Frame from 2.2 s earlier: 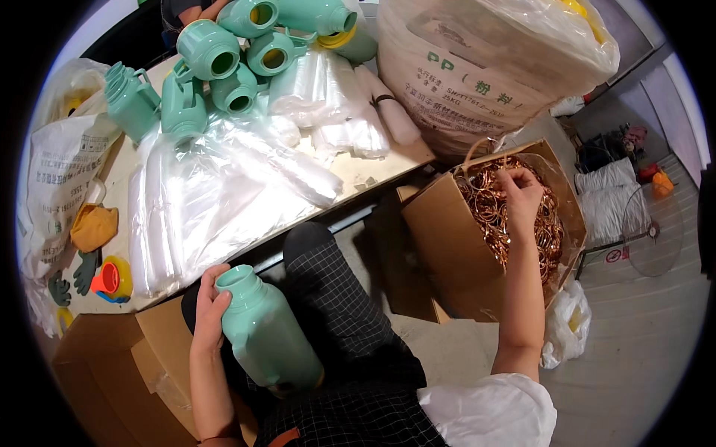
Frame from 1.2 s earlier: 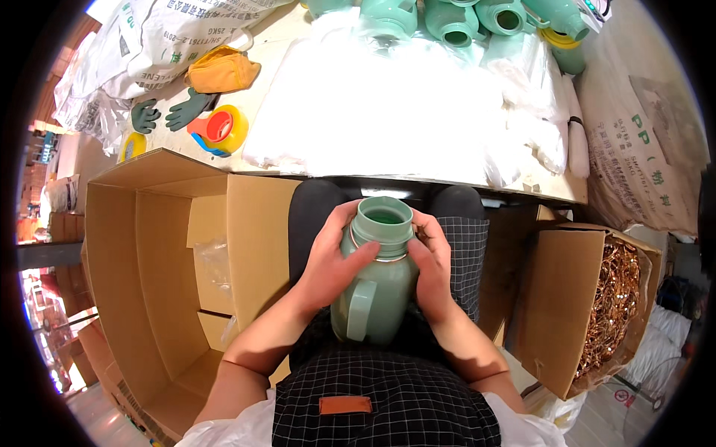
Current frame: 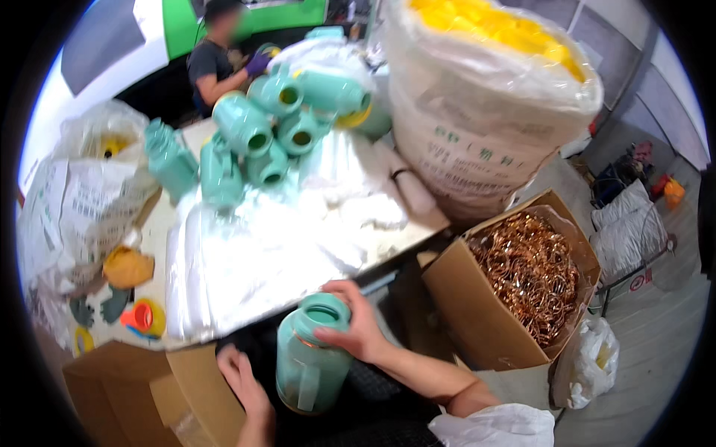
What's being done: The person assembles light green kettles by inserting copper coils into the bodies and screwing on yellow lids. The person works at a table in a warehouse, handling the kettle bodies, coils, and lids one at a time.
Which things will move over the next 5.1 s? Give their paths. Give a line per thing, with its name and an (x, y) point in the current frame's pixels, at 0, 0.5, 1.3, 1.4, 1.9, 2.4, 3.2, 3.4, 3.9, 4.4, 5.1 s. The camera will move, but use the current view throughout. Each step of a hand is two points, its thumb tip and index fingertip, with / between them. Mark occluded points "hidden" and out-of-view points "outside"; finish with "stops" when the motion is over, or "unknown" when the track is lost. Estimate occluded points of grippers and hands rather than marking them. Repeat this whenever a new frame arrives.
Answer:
light green kettle: (312, 355) (282, 348) (294, 346) (295, 343) (298, 347) (265, 336) (317, 368) (322, 362) (327, 362) stops
copper ring: (317, 333) hidden hidden hidden hidden (310, 375) hidden hidden hidden hidden hidden
yellow lid: hidden hidden hidden hidden hidden (449, 88) (301, 422) (298, 416) hidden hidden (290, 415)
clear plastic bag: hidden hidden hidden hidden hidden hidden hidden (274, 291) (280, 311) (284, 278) (313, 268)
large sack of yellow lids: (487, 106) (487, 106) (504, 84) (500, 85) (499, 91) (458, 99) stops
left hand: (248, 357)/(240, 350) (266, 386)/(261, 364) (272, 385)/(269, 363) (273, 383)/(270, 362) (275, 385)/(272, 371) (252, 372)/(245, 362) (254, 295)/(251, 281) (302, 314)/(299, 300) (263, 328)/(262, 326) (288, 292)/(281, 285) (299, 302)/(299, 287)
right hand: (308, 347)/(316, 303) (475, 98)/(487, 59) (469, 188)/(471, 190) (465, 190)/(467, 193) (493, 116)/(496, 107) (465, 108)/(483, 78) (339, 330)/(320, 313) (342, 329)/(327, 310) (340, 335)/(320, 305) (299, 302)/(309, 298) (373, 257)/(374, 257)

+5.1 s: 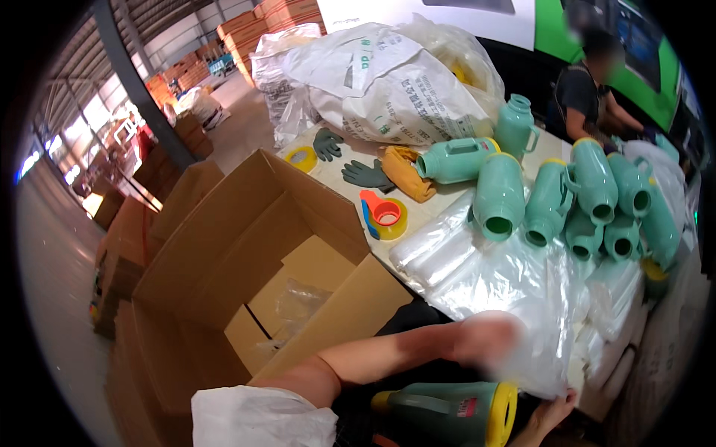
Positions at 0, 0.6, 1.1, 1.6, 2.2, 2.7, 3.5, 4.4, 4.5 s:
light green kettle: (450, 413) (418, 358) (249, 378) (249, 384) hidden hidden hidden hidden hidden
light green kettle: (499, 196) (499, 196) (499, 196) (499, 196) (439, 399) (415, 398) (426, 408) (422, 414) (421, 415)
copper ring: hidden hidden hidden hidden hidden outside (465, 372) (440, 401) (438, 402)
yellow lid: (381, 401) (280, 399) (226, 389) (228, 395) hidden hidden hidden hidden hidden
clear plastic bag: (537, 352) (421, 351) (278, 342) (287, 328) hidden hidden (306, 325) stops
left hand: (501, 360)/(513, 351) (371, 390)/(374, 366) (251, 364)/(256, 357) (272, 349)/(270, 323) (443, 366)/(463, 314) (459, 355)/(470, 333) (464, 365)/(478, 348) (431, 378)/(451, 367) (431, 376)/(450, 368)
right hand: (558, 384)/(558, 384) (404, 419)/(416, 399) (330, 415)/(330, 388) (490, 252)/(524, 233) (471, 360)/(502, 336) outside (466, 396)/(473, 394) (469, 397)/(475, 385) (468, 392)/(471, 380)

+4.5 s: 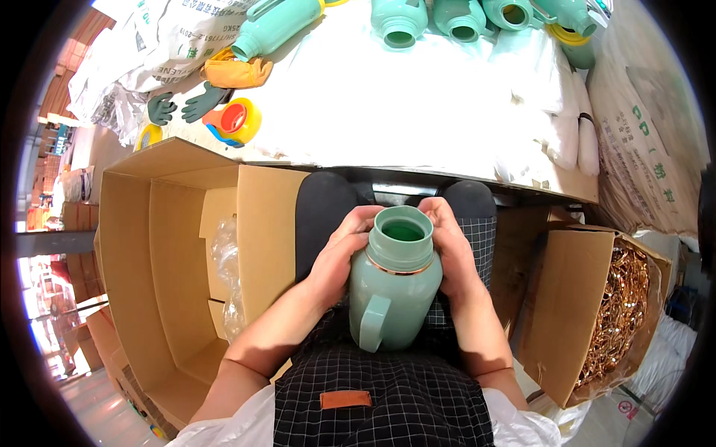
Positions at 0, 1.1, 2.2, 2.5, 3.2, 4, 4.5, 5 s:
light green kettle: (394, 282) (387, 206) (355, 163) (353, 163) (416, 254) (421, 251) (421, 251) (249, 229)
copper ring: (399, 258) (410, 275) (396, 222) (396, 222) hidden hidden hidden (265, 310)
yellow lid: hidden hidden hidden (504, 261) (352, 301) (356, 295) (356, 295) (262, 325)
clear plastic bag: hidden hidden hidden hidden (398, 133) (442, 157) (450, 197) (214, 255)
left hand: (368, 234)/(386, 213) (371, 256)/(375, 213) (328, 213)/(321, 186) (318, 208)/(319, 186) (401, 174)/(398, 163) (427, 141)/(434, 152) (395, 195)/(387, 163) (216, 278)/(202, 264)

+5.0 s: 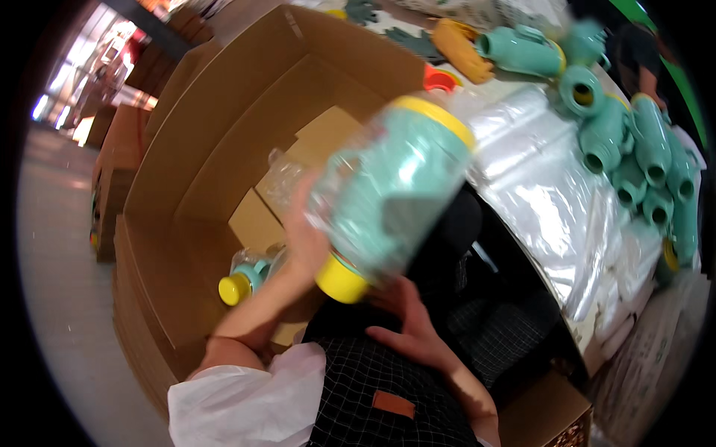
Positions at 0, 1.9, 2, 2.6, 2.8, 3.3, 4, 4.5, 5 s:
light green kettle: (522, 51) (488, 312) (491, 313) (469, 306) (464, 302) (488, 314) (497, 317) (485, 315) (501, 295)
copper ring: hidden hidden hidden hidden outside (581, 403) (498, 302) (488, 302) (476, 324)
clear plastic bag: (386, 196) hidden hidden hidden hidden hidden (291, 220) stops
left hand: (328, 201)/(322, 176) (513, 275)/(517, 243) (509, 277)/(512, 250) (518, 276)/(522, 248) (512, 267)/(515, 242) (519, 271)/(526, 257) (491, 293)/(513, 266) (498, 262)/(504, 265) (470, 277)/(483, 270)
right hand: (373, 330)/(392, 276) (485, 318)/(508, 294) (489, 323)/(511, 303) (546, 436)/(551, 432) (551, 443)/(550, 443) (588, 419)/(588, 415) (509, 320)/(516, 295) (518, 293)/(520, 275) (570, 386)/(608, 362)

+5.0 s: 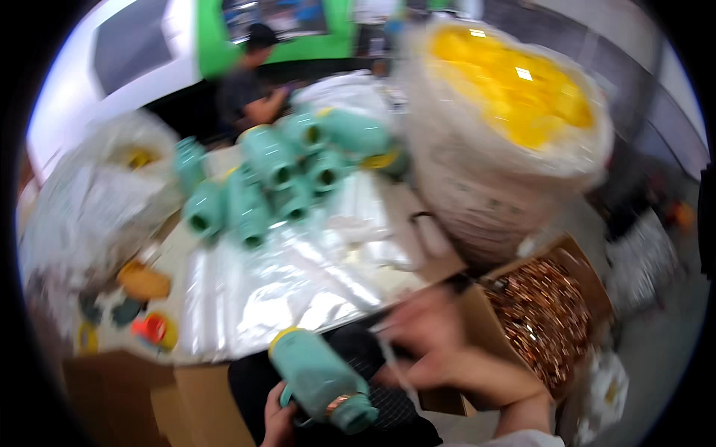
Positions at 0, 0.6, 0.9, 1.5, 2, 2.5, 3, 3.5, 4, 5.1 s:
light green kettle: (320, 379) (320, 378) (282, 352) (339, 395) (335, 388) (337, 390) (337, 390) (296, 397) (175, 436) hidden
copper ring: (341, 403) (336, 390) (333, 383) hidden hidden hidden hidden hidden hidden hidden
yellow lid: hidden hidden (507, 188) (377, 368) (304, 432) (303, 432) (302, 433) outside outside hidden
clear plastic bag: hidden hidden hidden hidden (290, 309) (316, 302) (341, 329) (309, 376) (165, 431) outside
left hand: (294, 396)/(297, 381) (290, 407)/(280, 383) (272, 382)/(266, 375) (299, 423)/(297, 397) (284, 313)/(281, 312) (299, 312)/(307, 321) (302, 357)/(292, 340) (284, 424)/(256, 403) outside (220, 374)/(212, 361)
right hand: (393, 367)/(387, 324) (497, 132)/(505, 117) (521, 193)/(530, 173) (370, 369)/(361, 344) (347, 354)/(340, 339) (335, 331)/(339, 317) (388, 348)/(390, 351) (349, 413)/(341, 409) outside (212, 225)/(202, 206)

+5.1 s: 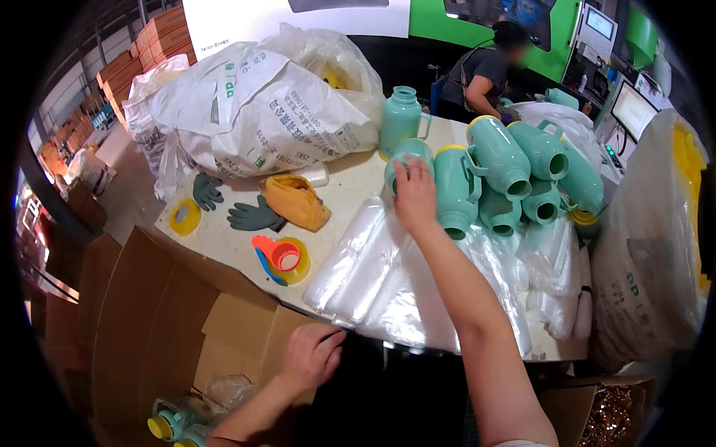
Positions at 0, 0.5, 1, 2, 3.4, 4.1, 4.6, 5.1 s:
light green kettle: (409, 163) (409, 163) (413, 168) (408, 420) (417, 435) (431, 436) (424, 420) (431, 422)
left hand: (333, 349)/(339, 338) (387, 284)/(388, 254) (395, 190)/(412, 166) (416, 366)/(417, 351) (407, 398)/(420, 382) (431, 381)/(436, 380) outside outside
right hand: (402, 189)/(402, 165) (500, 314)/(504, 300) unknown

